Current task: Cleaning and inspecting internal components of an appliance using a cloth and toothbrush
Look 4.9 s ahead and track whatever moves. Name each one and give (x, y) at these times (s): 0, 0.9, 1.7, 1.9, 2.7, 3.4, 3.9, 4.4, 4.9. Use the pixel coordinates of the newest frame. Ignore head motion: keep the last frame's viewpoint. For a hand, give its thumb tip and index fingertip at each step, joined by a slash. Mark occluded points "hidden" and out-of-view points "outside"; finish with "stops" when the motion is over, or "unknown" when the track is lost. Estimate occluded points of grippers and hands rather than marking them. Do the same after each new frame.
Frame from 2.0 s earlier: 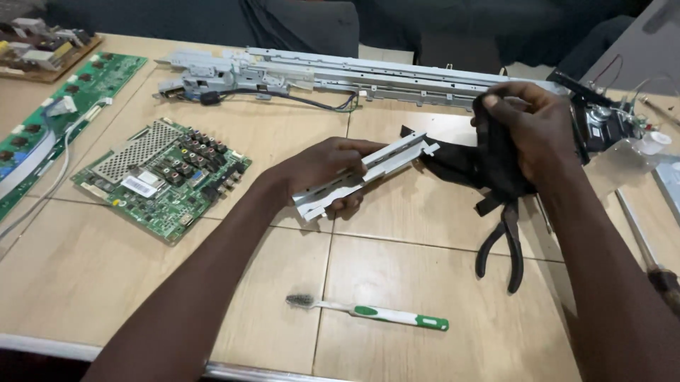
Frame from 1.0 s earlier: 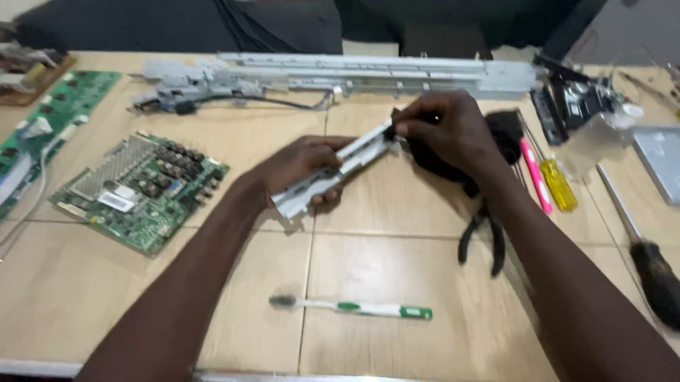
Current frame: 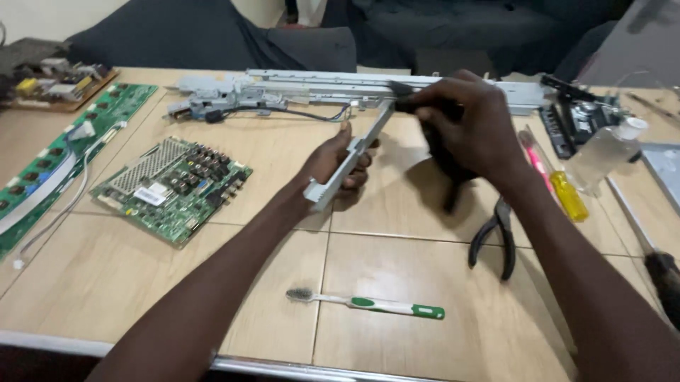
short slotted metal bracket: (351, 157) (344, 180) (351, 173) (353, 171) (360, 170) (359, 180) (354, 163) (315, 136) (300, 119)
black cloth: (446, 143) (399, 158) (398, 179) (395, 169) (439, 140) (434, 163) (392, 175) (377, 176) (394, 170)
left hand: (347, 120)/(375, 146) (346, 131)/(381, 154) (353, 143)/(368, 155) (362, 144)/(375, 140) (371, 149)/(394, 149) (375, 156)/(392, 167) (352, 129)/(365, 135) (305, 110)/(308, 99) (274, 103)/(317, 105)
right hand: (421, 115)/(414, 98) (363, 142)/(362, 134) (354, 153)/(355, 145) (384, 124)/(387, 120) (460, 84)/(459, 84) (409, 135)/(418, 121) (351, 174)/(346, 158) (322, 185)/(319, 169) (338, 175)/(355, 187)

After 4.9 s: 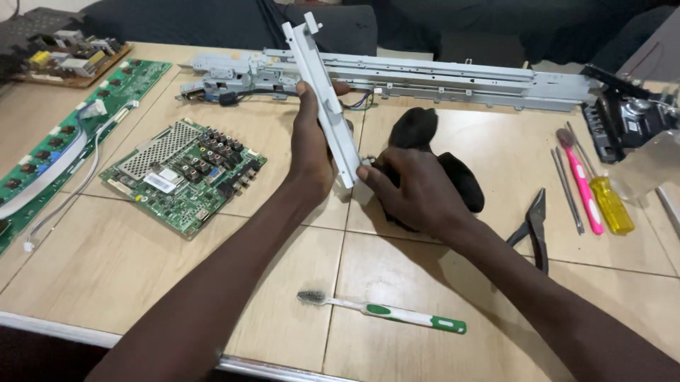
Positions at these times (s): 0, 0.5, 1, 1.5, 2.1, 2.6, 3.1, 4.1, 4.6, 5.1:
short slotted metal bracket: (323, 102) (333, 93) (510, 76) outside outside outside outside outside (376, 139) (341, 118)
black cloth: (425, 164) (465, 166) (457, 188) (457, 188) (457, 188) (457, 188) (457, 188) (457, 188) (457, 188) (395, 226)
left hand: (296, 84)/(342, 87) (314, 77)/(352, 85) (366, 108)/(389, 105) (371, 110)/(382, 115) (368, 111)/(378, 118) (370, 114)/(380, 119) (372, 111)/(381, 115) (421, 138)/(419, 119) (389, 116)/(386, 130) (343, 75)/(355, 103)
right hand: (361, 166)/(378, 179) (390, 137)/(409, 122) (510, 133)/(497, 131) outside outside outside outside outside (389, 199)/(384, 204) (392, 247)/(380, 207)

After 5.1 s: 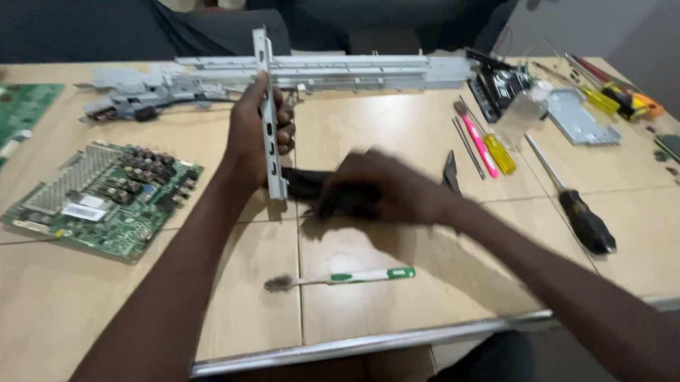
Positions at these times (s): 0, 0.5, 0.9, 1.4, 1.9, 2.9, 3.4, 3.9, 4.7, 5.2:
short slotted metal bracket: (270, 115) (295, 133) (316, 154) (338, 159) (345, 162) (346, 162) (346, 163) (350, 166) stops
black cloth: (340, 195) (606, 201) (578, 195) stops
clear plastic bottle with white cap: (523, 115) (523, 115) (523, 115) (474, 85) (405, 121) (399, 131) (409, 116) (395, 116) (399, 100) (436, 89)
left hand: (264, 74)/(280, 99) (290, 92)/(300, 123) (312, 114)/(325, 136) (333, 136)/(329, 144) (337, 153)/(351, 142) (333, 153)/(353, 140) (337, 152)/(339, 145) (344, 153)/(359, 142) stops
right hand: (341, 217)/(324, 184) (630, 212)/(621, 182) (541, 127)/(575, 101) (467, 103)/(481, 75) (402, 130)/(383, 106) (402, 142)/(380, 116) (404, 128)/(398, 97) (397, 123)/(380, 103) (402, 109)/(385, 84) (434, 91)/(447, 70)

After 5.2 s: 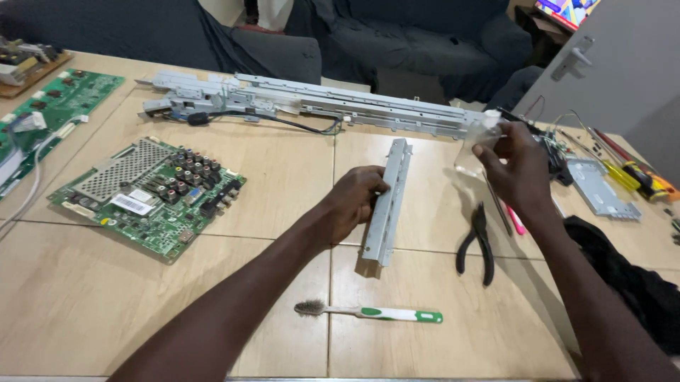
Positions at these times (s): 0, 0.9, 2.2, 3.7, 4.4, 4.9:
short slotted metal bracket: (388, 203) (369, 187) (359, 190) (357, 178) (369, 193) (368, 197)
green and white toothbrush: (369, 313) (411, 306) (373, 191) (434, 309) (379, 197) (392, 147)
left hand: (384, 190)/(398, 182) (367, 159)/(361, 175) (362, 158)/(370, 177) (345, 146)/(344, 170) (362, 153)/(378, 183) (369, 157)/(381, 185)
right hand: (477, 146)/(492, 129) (439, 331)/(432, 317) (368, 223)/(370, 192) (460, 343)/(436, 300) (377, 250)/(384, 205) (381, 195)/(389, 159)

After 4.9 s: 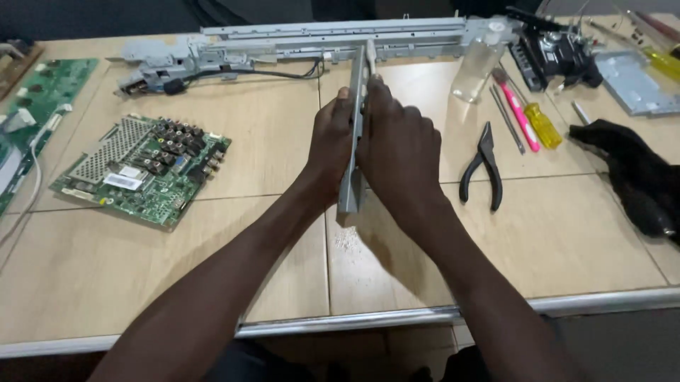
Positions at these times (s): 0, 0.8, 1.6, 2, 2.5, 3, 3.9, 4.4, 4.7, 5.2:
short slotted metal bracket: (354, 133) (355, 124) (367, 122) (365, 129) (356, 118) (355, 122) (348, 116) (340, 115) (345, 108) (341, 106)
green and white toothbrush: (373, 72) (356, 190) (468, 44) (448, 96) (426, 98) (414, 86) (407, 117) (383, 160) (380, 170) (377, 175)
left hand: (347, 87)/(366, 117) (345, 80)/(365, 111) (374, 95)/(381, 100) (391, 134)/(375, 82) (390, 123)/(379, 76) (394, 127)/(381, 83) (301, 59)/(363, 64) (293, 62)/(359, 67) (293, 59)/(357, 59) (288, 61)/(350, 56)
right hand: (366, 127)/(370, 85) (363, 274)/(359, 196) (487, 57)/(475, 50) (448, 96)/(432, 83) (427, 101)/(415, 100) (412, 99)/(407, 90) (401, 130)/(382, 120) (390, 164)/(370, 164) (389, 174)/(368, 169) (386, 178)/(363, 169)

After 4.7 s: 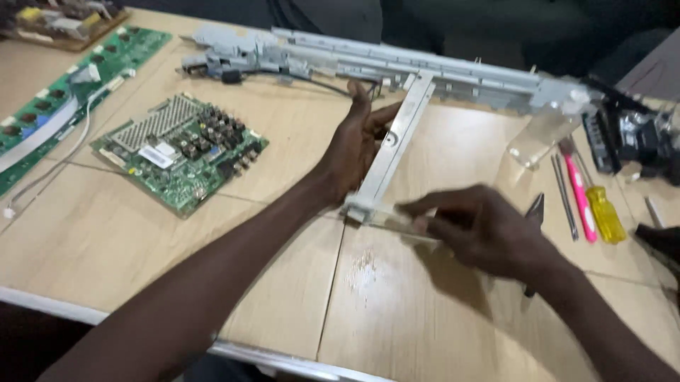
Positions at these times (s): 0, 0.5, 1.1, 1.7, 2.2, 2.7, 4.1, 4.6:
short slotted metal bracket: (392, 145) (389, 142) (386, 141) (391, 157) (391, 148) (393, 148) (396, 170) (416, 143)
green and white toothbrush: (412, 219) (407, 223) (403, 228) (456, 169) (473, 236) (461, 225) (422, 151) (439, 130)
left hand: (354, 86)/(418, 99) (348, 87)/(412, 95) (379, 92)/(418, 102) (393, 118)/(386, 136) (396, 115)/(388, 132) (395, 118)/(391, 140) (388, 129)/(392, 152) (404, 96)/(414, 126)
right hand: (420, 226)/(399, 214) (417, 229)/(395, 212) (414, 236)/(391, 222) (467, 176)/(450, 163) (483, 255)/(462, 229) (468, 246)/(452, 213) (398, 168)/(402, 155) (416, 139)/(407, 164)

